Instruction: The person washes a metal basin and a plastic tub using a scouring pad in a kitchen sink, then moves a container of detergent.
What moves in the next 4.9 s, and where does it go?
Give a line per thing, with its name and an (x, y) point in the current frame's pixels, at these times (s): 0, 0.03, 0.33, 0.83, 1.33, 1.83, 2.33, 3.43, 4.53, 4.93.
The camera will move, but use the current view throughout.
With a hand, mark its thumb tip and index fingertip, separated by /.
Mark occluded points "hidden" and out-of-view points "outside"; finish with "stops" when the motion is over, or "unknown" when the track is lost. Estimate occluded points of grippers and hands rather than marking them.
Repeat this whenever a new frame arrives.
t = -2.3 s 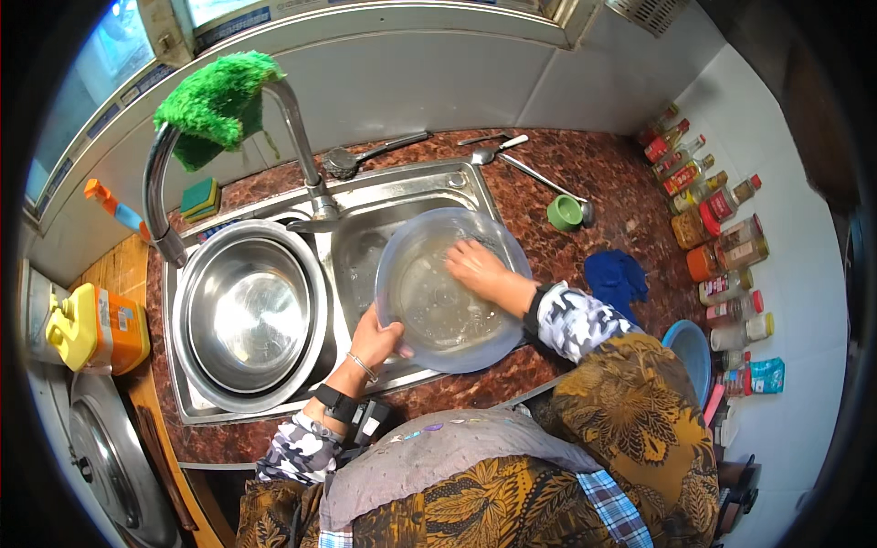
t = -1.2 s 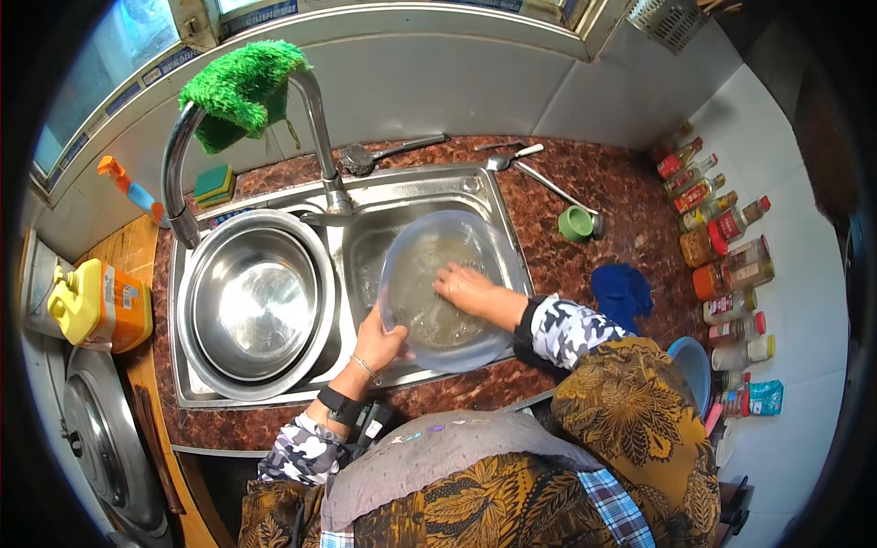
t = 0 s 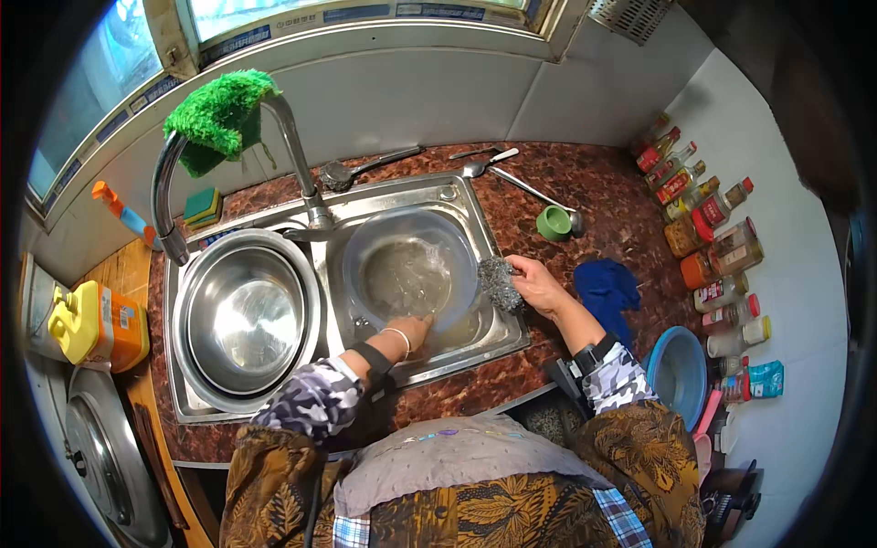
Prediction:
translucent plastic basin: (410, 273) (410, 272) (393, 270) (418, 273) (429, 297) (410, 299) (389, 299) (388, 305) (407, 299) (392, 310)
steel mesh scouring pad: (499, 284) (501, 283) (532, 294) (522, 293) (443, 248) (433, 243) (396, 262) (386, 251) (409, 249) (391, 254)
left hand: (423, 348)/(427, 323) (424, 346)/(426, 322) (389, 332)/(390, 316) (419, 321)/(447, 296) (400, 336)/(419, 289) (375, 340)/(392, 291) (363, 280)/(366, 271) (365, 316)/(350, 285) (387, 317)/(391, 298) (376, 285)/(376, 269)
right hand: (505, 281)/(492, 269) (507, 280)/(495, 267) (543, 291)/(531, 277) (531, 294)/(526, 274) (442, 244)/(441, 238) (425, 243)/(427, 220) (387, 280)/(391, 242) (386, 251)/(383, 236) (411, 245)/(413, 244) (393, 245)/(392, 235)

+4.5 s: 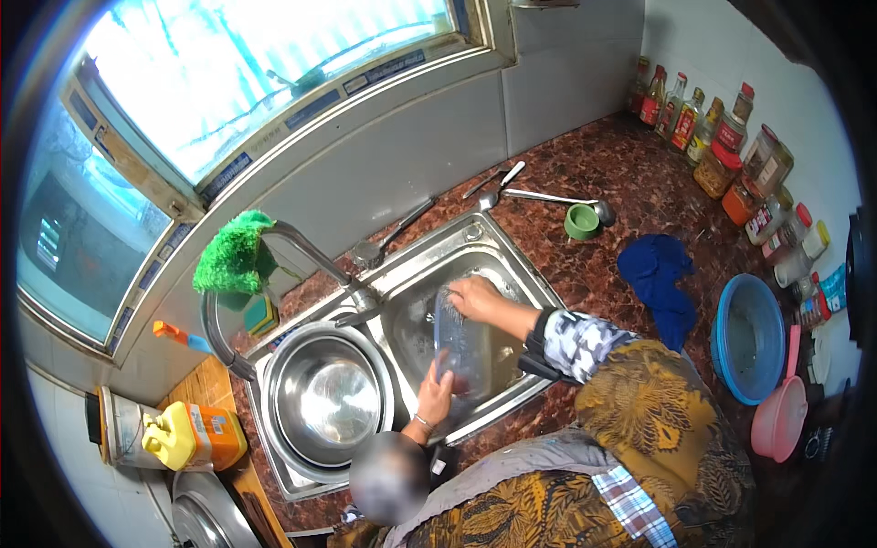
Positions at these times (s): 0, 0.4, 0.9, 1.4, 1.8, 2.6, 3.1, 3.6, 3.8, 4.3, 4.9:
translucent plastic basin: (462, 348) (452, 362) (446, 361) (434, 360) (436, 365) (452, 359) (442, 360) (445, 358) (443, 360) (455, 353) (453, 346)
steel mesh scouring pad: (451, 301) (435, 311) (421, 321) (405, 335) (408, 351) (429, 309) (444, 337) (460, 364) (425, 346) (502, 340) (476, 281)
left hand: (448, 370)/(448, 351) (430, 345)/(426, 329) (414, 344)/(427, 336) (387, 342)/(410, 336) (361, 335)/(394, 322) (421, 349)/(417, 331) (402, 353)/(397, 337) (400, 357)/(395, 345) (403, 359)/(396, 346) (421, 350)/(412, 334) (418, 347)/(404, 323)
right hand: (450, 297)/(452, 295) (434, 304)/(431, 295) (418, 317)/(416, 308) (404, 336)/(403, 332) (415, 360)/(403, 348) (426, 301)/(431, 300) (436, 380)/(424, 370) (455, 372)/(456, 340) (422, 350)/(417, 324) (497, 345)/(500, 347) (480, 285)/(475, 272)

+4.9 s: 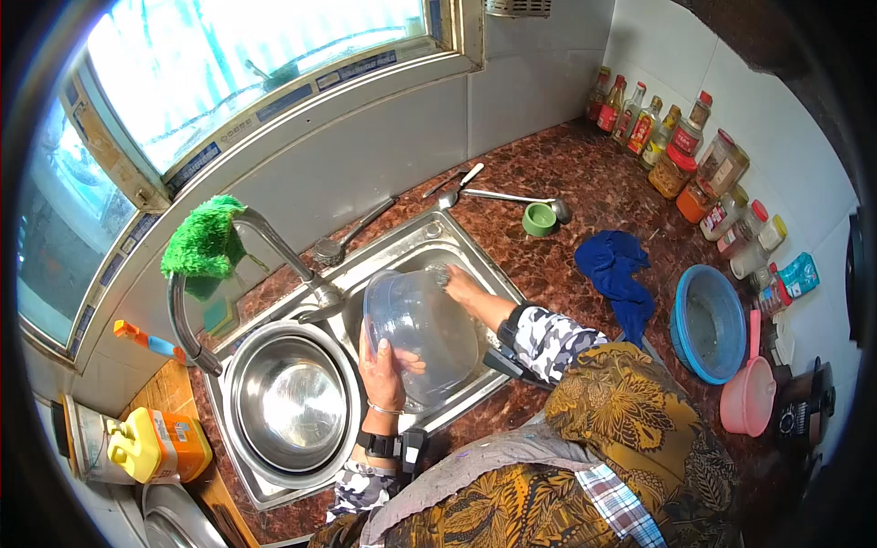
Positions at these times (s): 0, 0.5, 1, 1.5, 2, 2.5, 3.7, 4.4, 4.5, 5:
translucent plastic basin: (421, 337) (430, 299) (417, 330) (436, 343) (451, 333) (448, 329) (445, 327) (400, 294) (417, 305) (412, 317)
steel mesh scouring pad: (440, 277) (467, 357) (495, 302) (508, 291) (519, 281) hidden (496, 269) (487, 318) (525, 292) (538, 305)
left hand: (387, 338)/(371, 316) (435, 342)/(411, 311) (385, 326)/(369, 309) (379, 339)/(380, 333) (373, 345)/(380, 346) (376, 339)/(374, 320) (373, 340)/(370, 315) (349, 329)/(355, 323) (354, 337)/(367, 333) (349, 342)/(364, 340)
right hand: (444, 280)/(439, 269) (446, 324)/(436, 340) (491, 281)/(477, 297) (435, 353)/(416, 336) (528, 287)/(524, 264) (466, 342)/(443, 337) (482, 271)/(476, 270) (492, 295)/(475, 303) (528, 270)/(505, 277) (546, 288)/(530, 291)

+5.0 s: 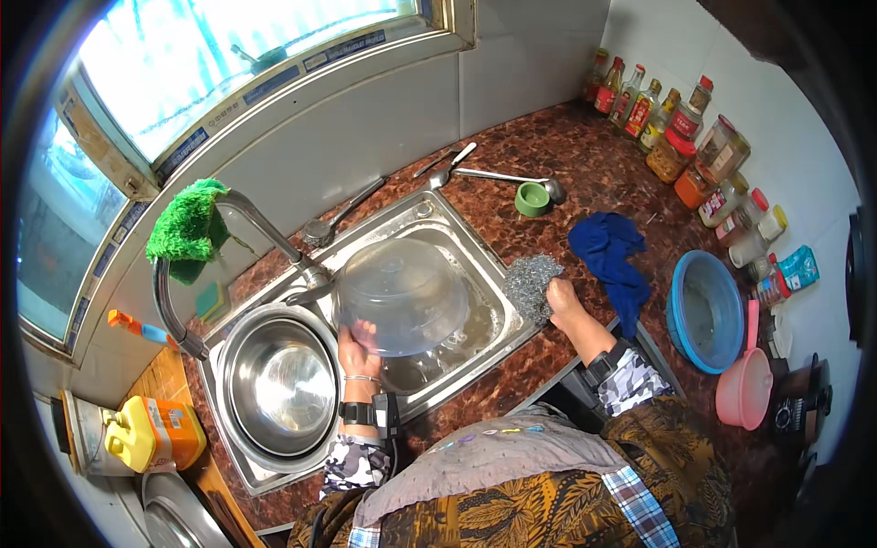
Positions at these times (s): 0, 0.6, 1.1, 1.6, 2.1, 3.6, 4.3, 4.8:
translucent plastic basin: (401, 297) (426, 303) (434, 301) (435, 297) (420, 306) (379, 311) (281, 407) (300, 383)
steel mesh scouring pad: (530, 286) (517, 268) (501, 246) (527, 269) (536, 269) (532, 276) (507, 289) (509, 314)
left hand: (339, 324)/(353, 321) (352, 326)/(373, 328) (355, 326)/(371, 329) (418, 326)/(408, 307) (420, 362)/(422, 345) (330, 321)/(344, 313) (312, 447)/(305, 437) (427, 340)/(430, 318)
right hand: (539, 269)/(523, 272) (443, 291)/(438, 273) (496, 251)/(499, 235) (529, 266)/(532, 252) (536, 264)/(540, 249) (538, 266)/(535, 253) (516, 276)/(502, 279) (510, 306)/(505, 295)

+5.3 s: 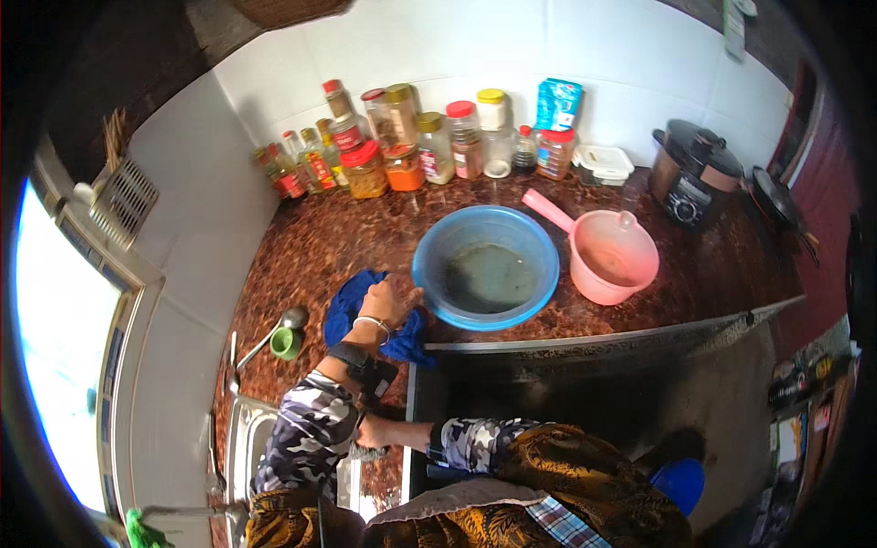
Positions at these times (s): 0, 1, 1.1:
translucent bluish-white plastic basin: (486, 266) (300, 279) (277, 304)
left hand: (418, 295)/(398, 283) (247, 330)/(246, 324) (233, 351)/(232, 345)

